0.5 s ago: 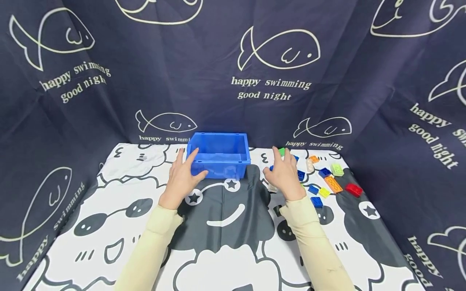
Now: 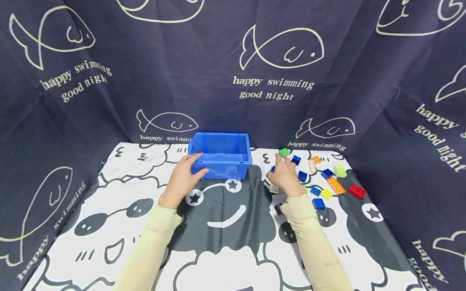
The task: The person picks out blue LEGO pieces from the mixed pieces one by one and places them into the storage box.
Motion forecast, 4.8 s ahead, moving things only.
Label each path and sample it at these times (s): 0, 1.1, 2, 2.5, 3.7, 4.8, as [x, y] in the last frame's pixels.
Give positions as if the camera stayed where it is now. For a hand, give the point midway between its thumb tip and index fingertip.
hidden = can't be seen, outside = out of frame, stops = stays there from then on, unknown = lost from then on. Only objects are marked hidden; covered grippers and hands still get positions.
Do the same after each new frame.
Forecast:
blue LEGO brick: [272, 170] [269, 174] [267, 168] [264, 154] [234, 149] hidden
right hand: [278, 163] [273, 175] [270, 169] [266, 152] [236, 147] [233, 147]

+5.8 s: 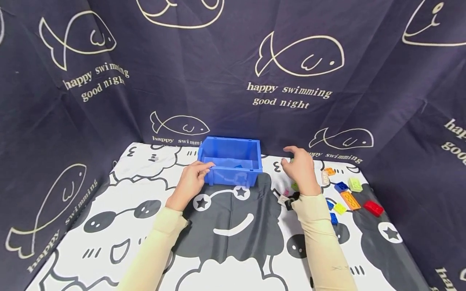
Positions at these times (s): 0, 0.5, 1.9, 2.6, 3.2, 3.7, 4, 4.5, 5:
dark blue LEGO brick: hidden hidden [306, 170] [309, 169] [313, 162] [313, 158] [312, 156] [308, 153] [291, 151]
right hand: [290, 154] [307, 155] [309, 171] [313, 171] [318, 160] [319, 157] [317, 155] [313, 150] [297, 149]

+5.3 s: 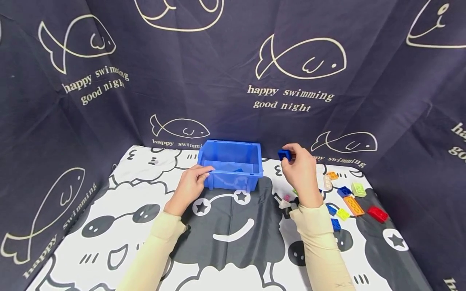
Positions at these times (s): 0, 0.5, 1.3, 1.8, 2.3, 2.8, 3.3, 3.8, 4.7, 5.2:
dark blue LEGO brick: [285, 155] [266, 155] hidden hidden hidden hidden hidden hidden hidden hidden
right hand: [291, 153] [272, 154] [260, 160] [269, 157] [293, 152] [320, 152] [326, 168] [318, 180] [318, 191] [319, 195]

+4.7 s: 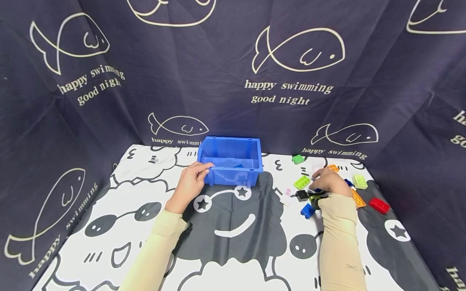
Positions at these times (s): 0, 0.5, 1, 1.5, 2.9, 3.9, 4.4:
dark blue LEGO brick: [317, 189] [318, 184] [318, 179] [319, 173] [311, 154] [278, 145] [253, 150]
right hand: [318, 185] [319, 189] [320, 188] [323, 177] [316, 153] [281, 144] [255, 151]

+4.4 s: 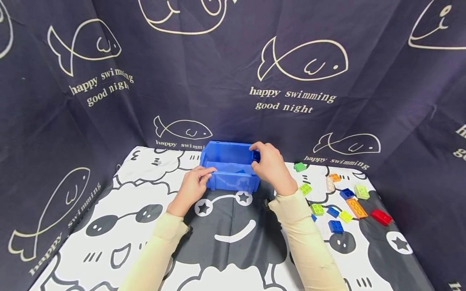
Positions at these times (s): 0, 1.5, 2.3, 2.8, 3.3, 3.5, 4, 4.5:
blue LEGO brick: [314, 217] [314, 217] [314, 217] [314, 217] [314, 217] [305, 215] [303, 216] [306, 206]
right hand: [258, 156] [266, 158] [312, 177] [313, 210] [311, 221] [310, 221] [310, 221] [312, 208]

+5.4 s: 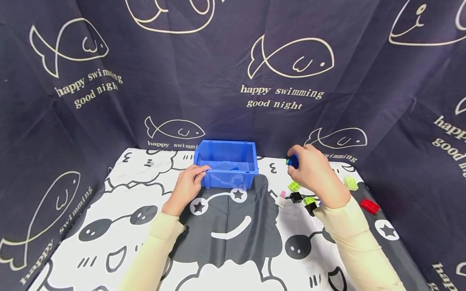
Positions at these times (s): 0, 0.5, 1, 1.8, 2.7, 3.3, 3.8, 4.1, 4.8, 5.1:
blue LEGO brick: [293, 161] [274, 149] [254, 141] hidden hidden hidden hidden hidden hidden hidden
right hand: [296, 161] [276, 147] [256, 141] [242, 148] [238, 157] [241, 148] [263, 130] [290, 127] [333, 157] [335, 170]

